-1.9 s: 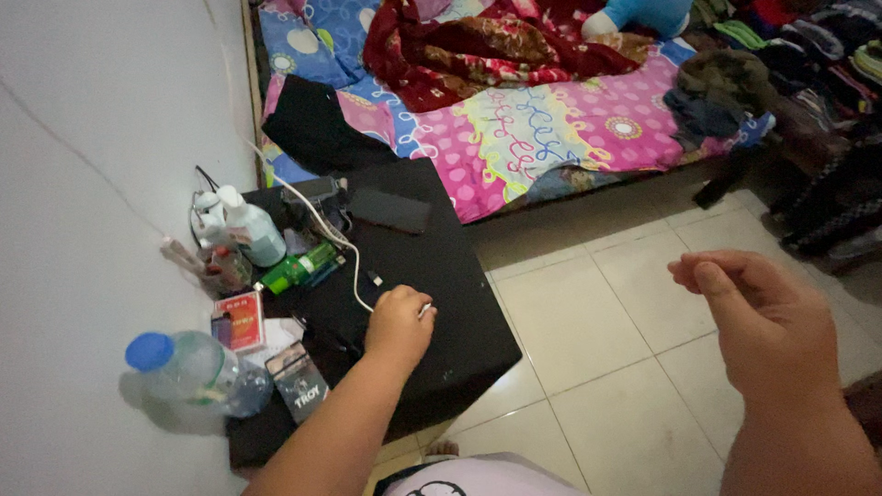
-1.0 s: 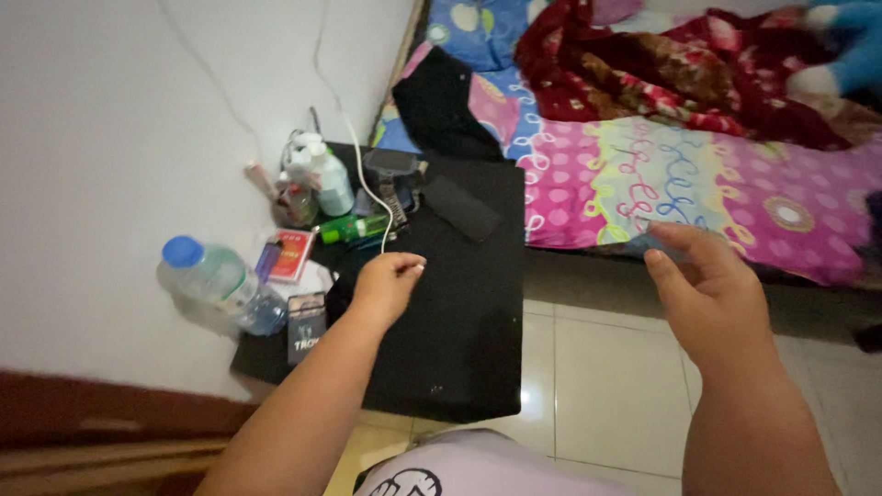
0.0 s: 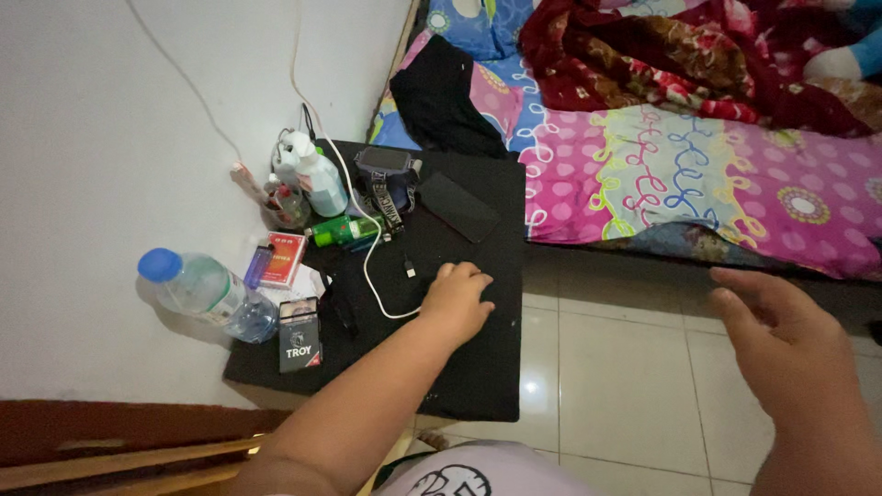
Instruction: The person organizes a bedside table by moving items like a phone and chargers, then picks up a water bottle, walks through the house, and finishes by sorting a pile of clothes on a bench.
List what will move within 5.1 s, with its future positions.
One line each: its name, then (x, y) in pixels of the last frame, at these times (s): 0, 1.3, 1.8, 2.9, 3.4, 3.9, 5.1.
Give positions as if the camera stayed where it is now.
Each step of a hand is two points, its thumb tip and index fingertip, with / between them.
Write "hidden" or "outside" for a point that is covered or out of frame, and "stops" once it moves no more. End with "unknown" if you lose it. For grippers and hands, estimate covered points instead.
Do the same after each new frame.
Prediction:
black headlamp with strap: (386, 176) (386, 176) (386, 176) (377, 172) (384, 145) (366, 142) (377, 100)
left hand: (489, 308)/(488, 280) (460, 331)/(455, 308) (412, 284)/(410, 274) (449, 310)/(442, 303) (453, 275)/(444, 272) (444, 259)/(428, 254) (403, 294)/(401, 288)
right hand: (720, 299)/(726, 276) (634, 267)/(630, 250) (552, 201)/(549, 189) (389, 184)/(374, 148) (388, 138)/(371, 115) (372, 157)/(351, 119) (379, 111)/(359, 70)

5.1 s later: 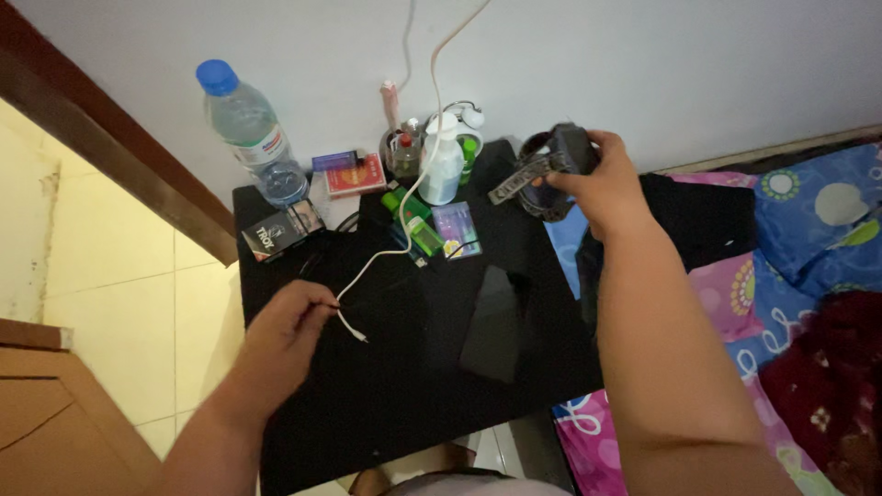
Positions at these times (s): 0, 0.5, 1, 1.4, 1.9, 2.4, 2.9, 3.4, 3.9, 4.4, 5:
black USB cable: (407, 278) (361, 311) (381, 241) (476, 280) (592, 185) (607, 196) (614, 234) (572, 263) (450, 291) (335, 312) (320, 253)
black headlamp with strap: (554, 168) (504, 149) stops
left hand: (326, 307)/(330, 301) (212, 327)/(218, 333) (347, 256)/(324, 204) (397, 218)/(378, 146) (440, 285)/(462, 277) (427, 243)/(459, 176) (500, 263)/(511, 151) (522, 252)/(539, 177) (403, 279)/(424, 276) (329, 269)/(336, 304) (287, 259)/(301, 239)
right hand: (548, 178)/(584, 131) (497, 159)/(537, 121) (434, 238)/(418, 226) (488, 223)/(480, 238) (759, 91)/(725, 102) (839, 137)/(794, 141) (809, 168)/(777, 177) (658, 197)/(645, 203) (510, 261)/(496, 259) (405, 364)/(404, 318) (410, 300)/(399, 264)

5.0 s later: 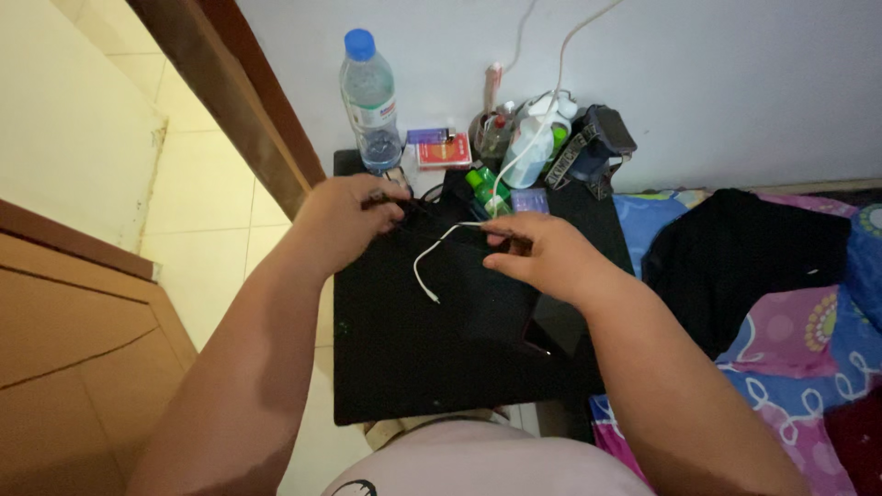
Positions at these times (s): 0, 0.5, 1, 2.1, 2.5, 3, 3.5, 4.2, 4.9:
black USB cable: (420, 209) (426, 142) (452, 159) (416, 182) stops
black Troy cigarette pack: (394, 180) (394, 180) (394, 180) (376, 190) (379, 193) (378, 204) stops
small green spray bottle: (488, 193) (488, 193) (488, 193) (488, 193) (482, 195) (541, 191) (535, 195) (521, 176) (494, 153)
green lighter: hidden (494, 183) (494, 183) (494, 183) (494, 183) (494, 183) (494, 183) (467, 185) (456, 187)
left hand: (395, 209)/(406, 194) (399, 144)/(403, 131) (422, 161)/(422, 149) (357, 210)/(348, 191) (371, 220)/(355, 184) (390, 218)/(354, 191) (480, 210)/(495, 197) (476, 218)/(475, 203) (461, 239)/(465, 219)
right hand: (492, 265)/(485, 232) (599, 209)/(597, 195) (606, 248)/(605, 232) (517, 224)/(528, 206) (501, 229)/(511, 207) (534, 223)/(546, 198) (517, 217)/(530, 196) (509, 189)/(533, 161) (485, 166)/(515, 147)

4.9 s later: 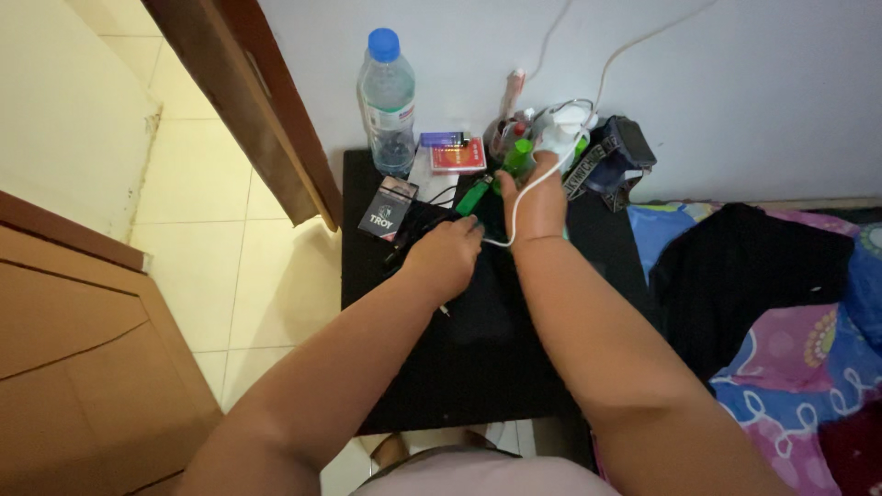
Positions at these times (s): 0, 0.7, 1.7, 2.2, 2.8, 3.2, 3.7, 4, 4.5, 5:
black Troy cigarette pack: (387, 208) (387, 208) (391, 206) (413, 212) (431, 203) stops
blue lighter: (502, 241) (500, 245) (478, 208) (472, 206) (475, 213) stops
purple card packet: (551, 223) (551, 223) (551, 223) (551, 223) (548, 223) (541, 221) (529, 226) (554, 229) (608, 247) (704, 428)
left hand: (475, 251)/(479, 230) (473, 212)/(471, 210) (385, 221)/(363, 198) (416, 235)/(395, 215) (390, 236)/(386, 226) (392, 256)/(391, 245) (391, 253)/(390, 247) (391, 251)/(390, 246) (390, 252)/(390, 246) (380, 253)/(373, 238)
right hand: (502, 177)/(533, 159) (509, 259)/(510, 241) (477, 225)/(495, 208) (470, 222)/(485, 200) (539, 234)/(567, 225) (529, 240)/(569, 217) (549, 239)/(552, 225) (579, 231)/(581, 226) (630, 260)/(639, 251) (720, 413)/(735, 401)

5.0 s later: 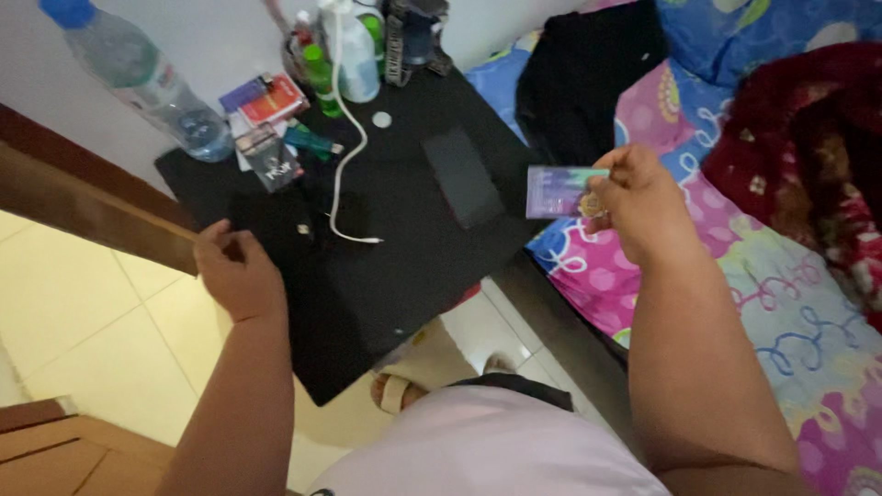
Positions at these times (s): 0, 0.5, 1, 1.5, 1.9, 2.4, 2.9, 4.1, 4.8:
black Troy cigarette pack: (269, 157) (269, 157) (269, 157) (269, 157) (269, 157) (269, 157) (257, 154) (256, 150) (252, 142)
green lighter: (300, 132) (300, 132) (300, 132) (300, 132) (300, 132) (300, 132) hidden (247, 93) hidden
blue lighter: (317, 143) (317, 143) (317, 143) (317, 143) (317, 143) (308, 147) hidden (245, 92) (241, 103)
purple card packet: (566, 193) (548, 247) hidden hidden hidden hidden hidden hidden hidden
purple lighter: (245, 94) (245, 94) (245, 94) (245, 94) (245, 94) (245, 94) (245, 94) (245, 94) (226, 99)
left hand: (247, 231)/(230, 222) (359, 264)/(349, 256) (371, 262)/(358, 261) (360, 263)/(352, 257) (348, 267)/(329, 257) (261, 204)/(243, 190) (271, 199)/(259, 172) (264, 168)/(254, 175) (292, 150)/(228, 154)
right hand: (591, 182)/(597, 165) (575, 247)/(581, 242) (529, 242)/(529, 237) (522, 239)/(527, 223) (522, 206)/(527, 207) (317, 143)/(306, 140) (302, 133)/(301, 121) (257, 98)/(250, 80) (259, 100)/(245, 90)

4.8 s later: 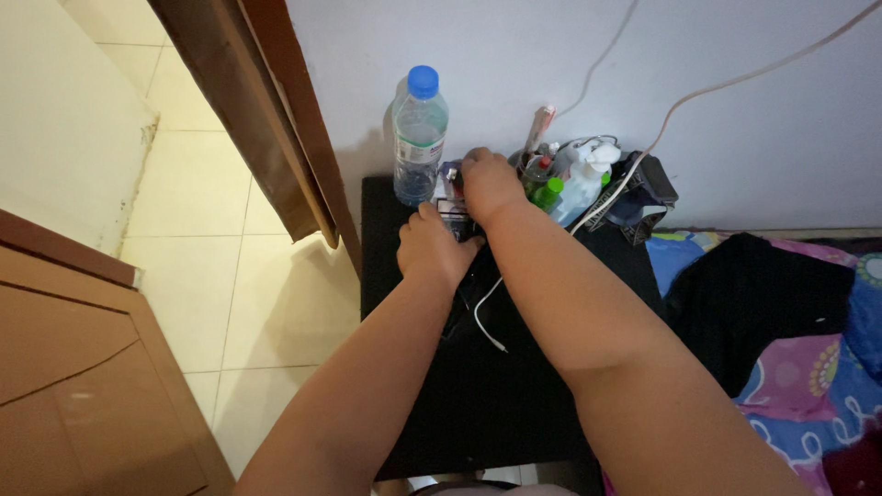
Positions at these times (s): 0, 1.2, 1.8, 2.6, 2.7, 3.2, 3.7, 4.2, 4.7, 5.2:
black Troy cigarette pack: (453, 218) (475, 187) (478, 180) (471, 183) stops
green lighter: hidden (492, 141) (498, 152) hidden hidden hidden (469, 178) (467, 194) (465, 210) (463, 225)
blue lighter: (455, 174) (484, 137) (491, 146) (461, 166) (462, 166) (461, 172) (463, 166) (456, 165) (473, 172) (473, 172)
purple lighter: (449, 168) (473, 133) (479, 145) (455, 162) (456, 161) (465, 160) stops
left hand: (481, 245)/(430, 217) (470, 217)/(465, 186) (470, 192)/(469, 180) (466, 241)/(467, 224) (459, 246)/(460, 230) (421, 263)/(422, 251) (404, 262)/(406, 250) (421, 274)/(420, 259) (425, 261)/(423, 251) (425, 264)/(426, 254)
right hand: (473, 183)/(467, 169) (486, 160)/(491, 133) (497, 169)/(500, 147) (478, 166)/(468, 154) (478, 167)/(470, 154) (481, 177)/(473, 164) (485, 169)/(471, 150) (467, 166)/(460, 153) (473, 187)/(466, 183) (475, 211)/(475, 211)

